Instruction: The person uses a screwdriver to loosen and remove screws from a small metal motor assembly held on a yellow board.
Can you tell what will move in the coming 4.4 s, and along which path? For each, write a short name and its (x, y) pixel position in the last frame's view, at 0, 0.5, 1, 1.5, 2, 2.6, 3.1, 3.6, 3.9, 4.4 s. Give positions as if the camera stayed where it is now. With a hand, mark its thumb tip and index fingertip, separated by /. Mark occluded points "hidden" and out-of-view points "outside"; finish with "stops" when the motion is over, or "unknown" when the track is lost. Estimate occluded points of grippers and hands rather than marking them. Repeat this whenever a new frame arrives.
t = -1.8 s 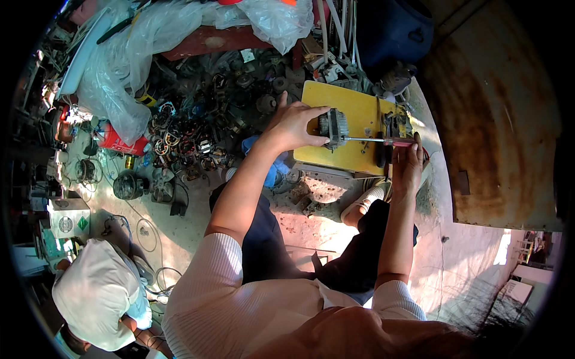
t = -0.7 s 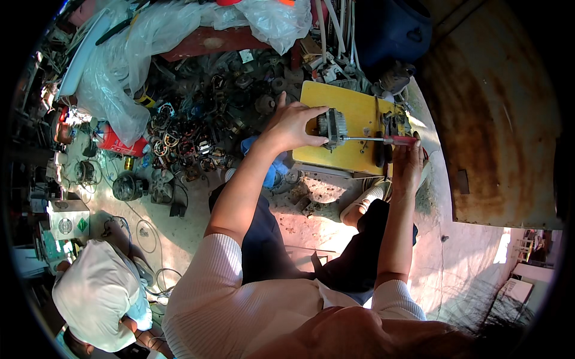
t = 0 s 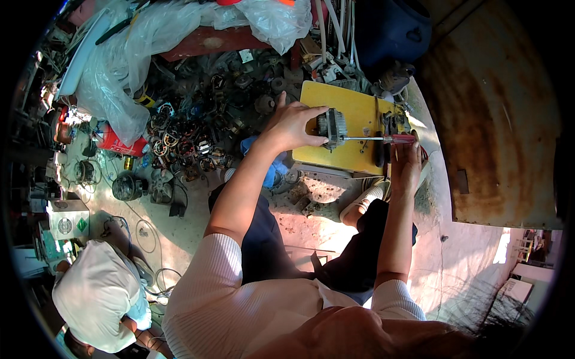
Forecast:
red-handled screwdriver: (383, 138) (384, 140) (382, 139) (386, 141) (365, 127) (351, 128) stops
right hand: (415, 144)/(414, 133) (416, 144)/(415, 133) (412, 143)/(412, 133) (417, 144)/(415, 137) (372, 145)/(377, 140) (349, 144)/(349, 136) stops

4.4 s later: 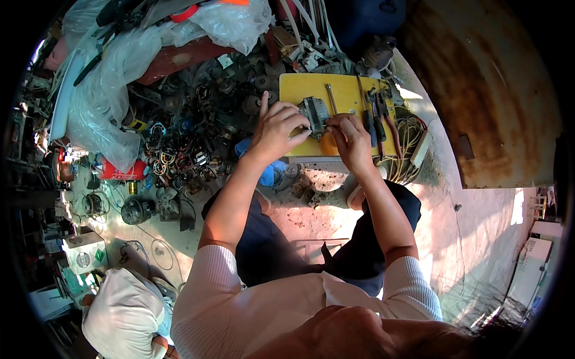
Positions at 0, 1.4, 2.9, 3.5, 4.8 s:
long thin metal screw: (324, 125) (328, 121) (337, 122) (337, 124) hidden
left hand: (304, 132)/(303, 127) (315, 123)/(312, 117) (326, 125)/(325, 117) (325, 125)/(325, 118) (310, 142)/(303, 96)
right hand: (333, 128)/(332, 123) (339, 128)/(341, 123) (345, 123)/(341, 124) (341, 128)/(339, 123) (363, 124)/(369, 119)

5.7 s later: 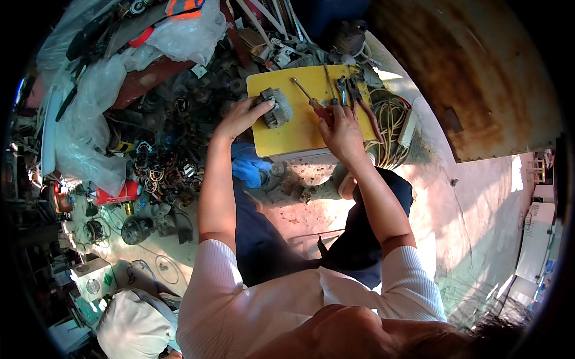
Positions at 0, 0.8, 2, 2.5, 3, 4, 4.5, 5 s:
red-handled screwdriver: (312, 101) (336, 97) (329, 104) (332, 109) (330, 103) (335, 100) stops
left hand: (270, 103)/(264, 98) (276, 128)/(258, 90) (271, 128)/(257, 91) unknown
right hand: (321, 119)/(329, 111) (368, 87)/(359, 91) (356, 92)/(353, 90) (368, 92)/(357, 89) (363, 92)/(357, 85) (364, 91)/(363, 83) stops

